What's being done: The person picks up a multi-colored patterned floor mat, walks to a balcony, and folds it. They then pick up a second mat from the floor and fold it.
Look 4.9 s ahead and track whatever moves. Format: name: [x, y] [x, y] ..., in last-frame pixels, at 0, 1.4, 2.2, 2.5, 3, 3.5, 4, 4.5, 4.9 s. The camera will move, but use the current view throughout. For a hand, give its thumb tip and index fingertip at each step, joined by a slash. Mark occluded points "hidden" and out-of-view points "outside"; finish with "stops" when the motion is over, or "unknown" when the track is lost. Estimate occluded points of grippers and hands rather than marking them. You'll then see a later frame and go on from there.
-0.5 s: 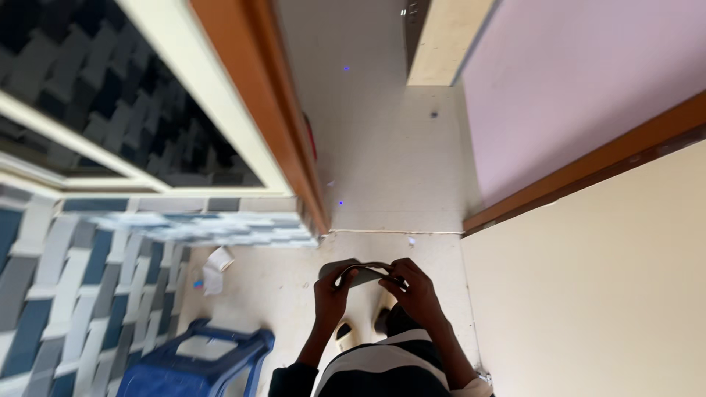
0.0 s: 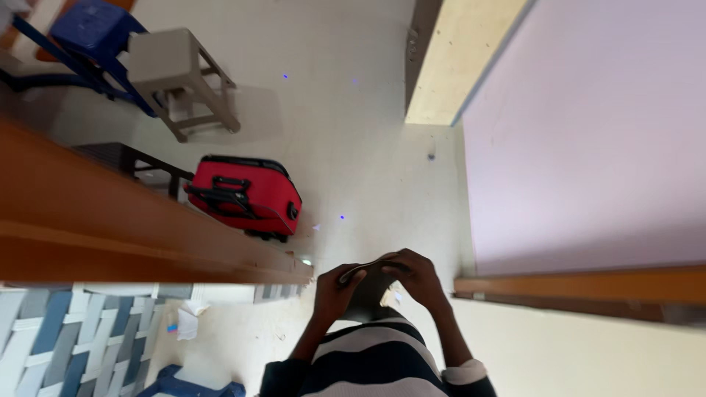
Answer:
multi-colored marble-patterned floor mat: [370, 281] outside outside outside outside outside outside outside outside
left hand: [364, 274]/[360, 269] outside/[343, 7] outside outside outside outside outside outside outside
right hand: [386, 270]/[386, 261] outside outside outside outside outside outside outside outside

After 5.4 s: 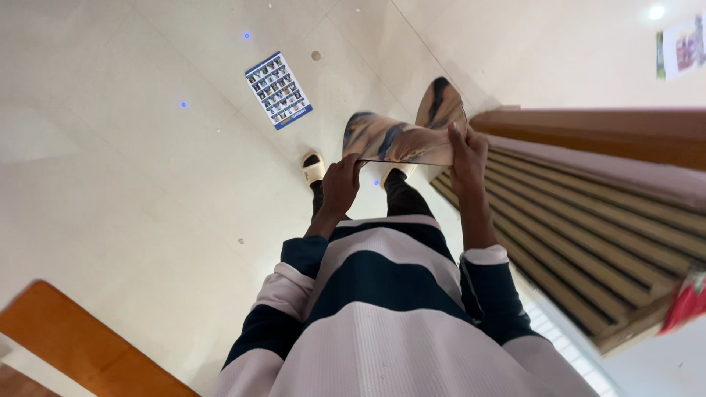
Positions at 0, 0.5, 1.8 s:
multi-colored marble-patterned floor mat: [408, 135] [428, 104] [390, 99]
left hand: [361, 164]/[358, 158] [407, 158]/[394, 151] [397, 132]/[392, 127]
right hand: [455, 125]/[446, 135] [466, 91]/[465, 102] [437, 101]/[438, 106]

